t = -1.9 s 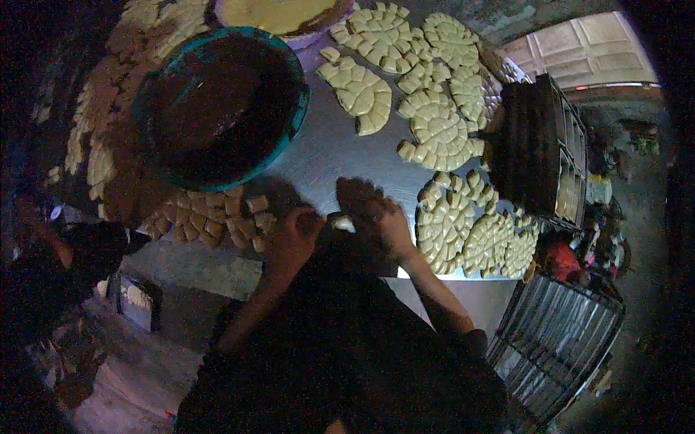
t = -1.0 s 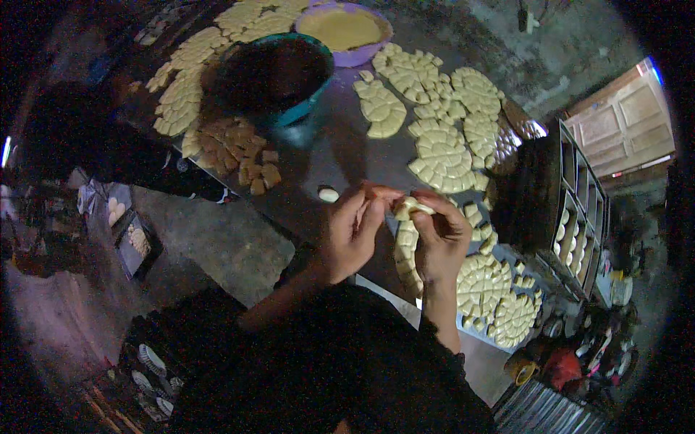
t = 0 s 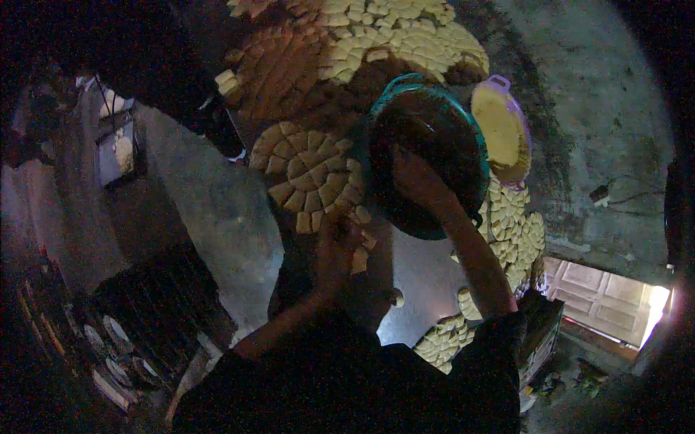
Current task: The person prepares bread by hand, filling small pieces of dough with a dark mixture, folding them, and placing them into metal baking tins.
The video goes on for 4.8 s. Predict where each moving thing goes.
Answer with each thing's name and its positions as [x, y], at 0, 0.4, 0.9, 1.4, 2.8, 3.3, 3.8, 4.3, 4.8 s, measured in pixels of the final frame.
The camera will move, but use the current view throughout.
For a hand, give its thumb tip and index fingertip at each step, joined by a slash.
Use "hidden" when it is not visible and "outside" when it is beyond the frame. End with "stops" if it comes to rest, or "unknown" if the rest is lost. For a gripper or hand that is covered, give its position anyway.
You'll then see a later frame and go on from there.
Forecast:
small dough piece: [397, 163] [394, 209] [439, 355] [446, 413] [401, 300] [408, 292] stops
small dough piece: hidden hidden hidden hidden hidden [463, 291] [455, 334] [461, 313] [468, 282]
left hand: [354, 232]/[348, 210] [356, 228]/[362, 210] [413, 350]/[423, 326] [440, 393]/[448, 385] [381, 304]/[380, 299] [397, 280]/[401, 272] [433, 353]/[436, 344] [455, 409]/[467, 392] [470, 286]/[466, 244]
right hand: [399, 167]/[392, 150] [415, 193]/[400, 181] [434, 356]/[450, 342] [438, 411]/[447, 413] [401, 311]/[408, 303] [451, 293]/[454, 278] [455, 337]/[462, 329] [449, 393]/[469, 375] [483, 293]/[490, 252]

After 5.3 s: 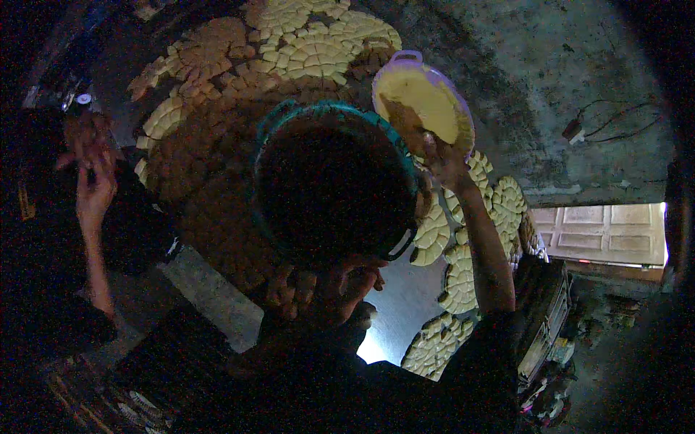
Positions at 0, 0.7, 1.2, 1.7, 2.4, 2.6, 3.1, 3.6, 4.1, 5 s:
small dough piece: [428, 141] [456, 371] [447, 433] outside [382, 361] [388, 335] [377, 325] stops
small dough piece: hidden hidden hidden hidden hidden hidden [416, 254] [365, 264] [426, 410] [430, 148]
left hand: [370, 271]/[373, 249] [433, 374]/[446, 347] [437, 423]/[446, 417] [438, 433]/[447, 428] [375, 357]/[375, 347] [356, 328]/[351, 321] [333, 334]/[338, 325] [309, 359]/[310, 350] [407, 410]/[411, 388] [378, 301]/[368, 262]
right hand: [421, 141]/[424, 134] [441, 382]/[466, 367] outside outside [374, 365]/[383, 352] [384, 331]/[388, 323] [407, 254]/[412, 241] [368, 255]/[360, 245] [412, 384]/[420, 380] [425, 142]/[419, 140]

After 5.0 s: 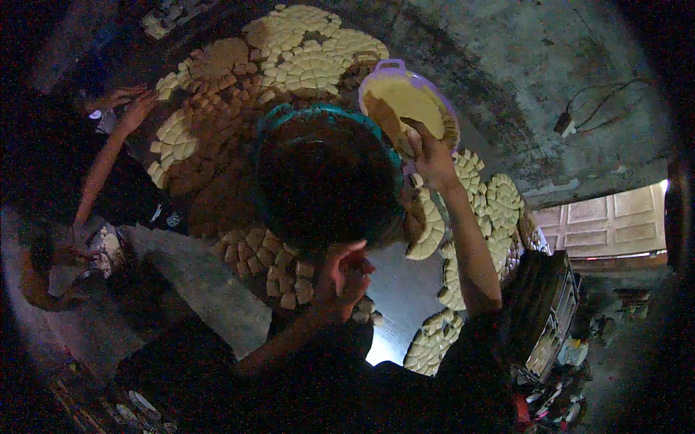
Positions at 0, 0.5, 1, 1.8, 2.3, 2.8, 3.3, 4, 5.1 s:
small dough piece: [413, 139] [415, 183] [436, 336] outside [440, 417] [392, 313] [381, 309] stops
small dough piece: hidden hidden hidden hidden hidden hidden [423, 220] [433, 271] [410, 136]
left hand: [369, 280]/[358, 242] [362, 252]/[367, 231] [410, 347]/[429, 314] outside/[450, 426] [423, 403]/[433, 399] [367, 321]/[366, 303] [342, 291]/[340, 284] [367, 313]/[369, 293] [348, 265]/[345, 235]
right hand: [410, 136]/[406, 136] [442, 173]/[429, 163] [426, 355]/[446, 330] outside [425, 422]/[442, 413] [396, 318]/[397, 313] [418, 229]/[418, 222] [421, 272]/[428, 259] [409, 141]/[408, 123]

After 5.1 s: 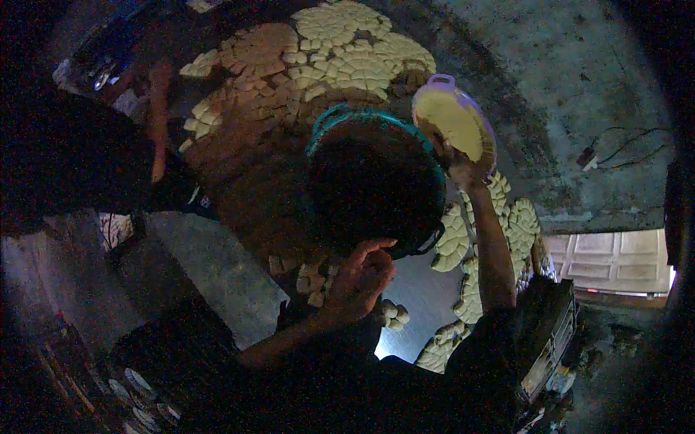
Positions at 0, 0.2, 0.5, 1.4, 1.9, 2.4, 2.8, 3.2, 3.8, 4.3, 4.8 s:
small dough piece: [447, 150] [465, 168] [461, 313] [462, 414] [464, 431] [434, 372] [414, 334] [405, 329] stops
small dough piece: hidden hidden hidden hidden hidden hidden hidden hidden [376, 284] [456, 377] [452, 160]
left hand: [391, 273]/[391, 244] [396, 279]/[397, 253] [425, 299]/[439, 296] [453, 404]/[463, 397] [454, 425]/[464, 421] [424, 367]/[426, 361] [384, 326]/[385, 312] [360, 308]/[351, 299] [335, 343]/[331, 334] [428, 413]/[447, 392] [414, 280]/[396, 239]
right hand: [445, 155]/[447, 137] [466, 165]/[462, 154] [470, 310]/[480, 286] [454, 424]/[462, 423] [455, 430]/[471, 423] [419, 382]/[442, 368] [408, 337]/[413, 332] [442, 287]/[446, 277] [386, 281]/[388, 267] [424, 380]/[442, 353] [448, 171]/[449, 160]

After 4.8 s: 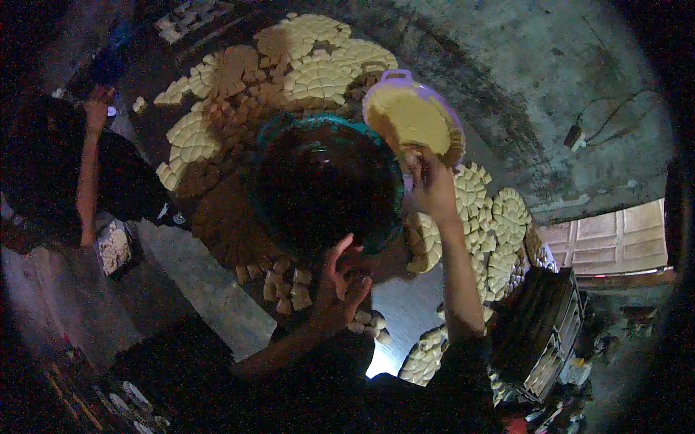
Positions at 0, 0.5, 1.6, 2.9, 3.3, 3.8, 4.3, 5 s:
small dough piece: [357, 325] [357, 325] [357, 325] [357, 325] [381, 345] [413, 369] [575, 305] hidden
small dough piece: [371, 330] [371, 330] [371, 330] [371, 330] [391, 351] [416, 375] [567, 311] [546, 291]
small dough piece: [384, 336] [384, 336] [384, 336] [384, 336] [397, 354] [411, 374] [560, 321] [539, 303]
small dough piece: [413, 155] [396, 227] [433, 432] [398, 324] hidden hidden hidden [543, 307]
left hand: [372, 281]/[351, 239] [355, 274]/[360, 245] [437, 425]/[445, 424] [373, 305]/[381, 294] [350, 324]/[364, 308] [424, 357]/[423, 341] [431, 381]/[426, 363] [357, 377]/[349, 360]
right hand: [408, 167]/[411, 156] [422, 220]/[414, 198] outside [400, 331]/[408, 326] [374, 335]/[379, 317] [423, 368]/[406, 361] [578, 304]/[570, 294] [559, 285]/[559, 276]

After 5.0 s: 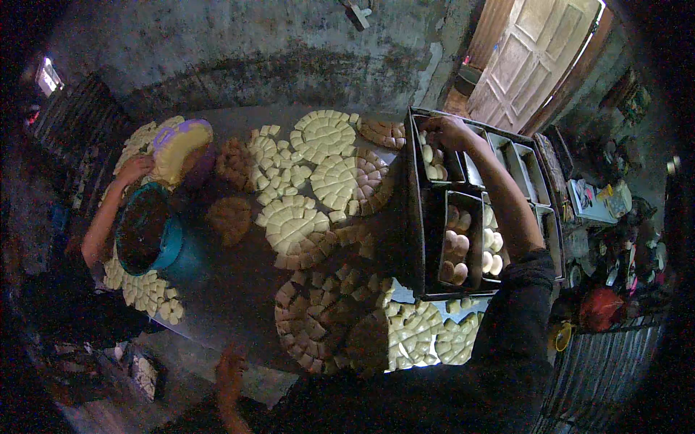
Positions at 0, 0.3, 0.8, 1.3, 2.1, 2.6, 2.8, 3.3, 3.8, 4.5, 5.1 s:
small dough piece: hidden hidden hidden hidden hidden [131, 303] [140, 248] [141, 244] [139, 291] [189, 351] [162, 345]
left hand: [238, 355]/[234, 344] [234, 365]/[228, 354] [216, 335]/[213, 323] [178, 325]/[175, 316] [171, 352]/[151, 333] [130, 306]/[134, 285] [145, 290]/[146, 281] [138, 299]/[143, 295] [129, 296]/[143, 289] [186, 351]/[191, 335] [162, 342]/[162, 335]
right hand: [434, 135]/[426, 127] [439, 152]/[435, 145] [377, 202]/[374, 186] [199, 287]/[196, 280] [173, 336]/[169, 317] [126, 299]/[124, 281] [139, 241]/[138, 234] [141, 246]/[139, 238] [135, 286]/[141, 264] [204, 375]/[188, 366] [167, 345]/[156, 336]

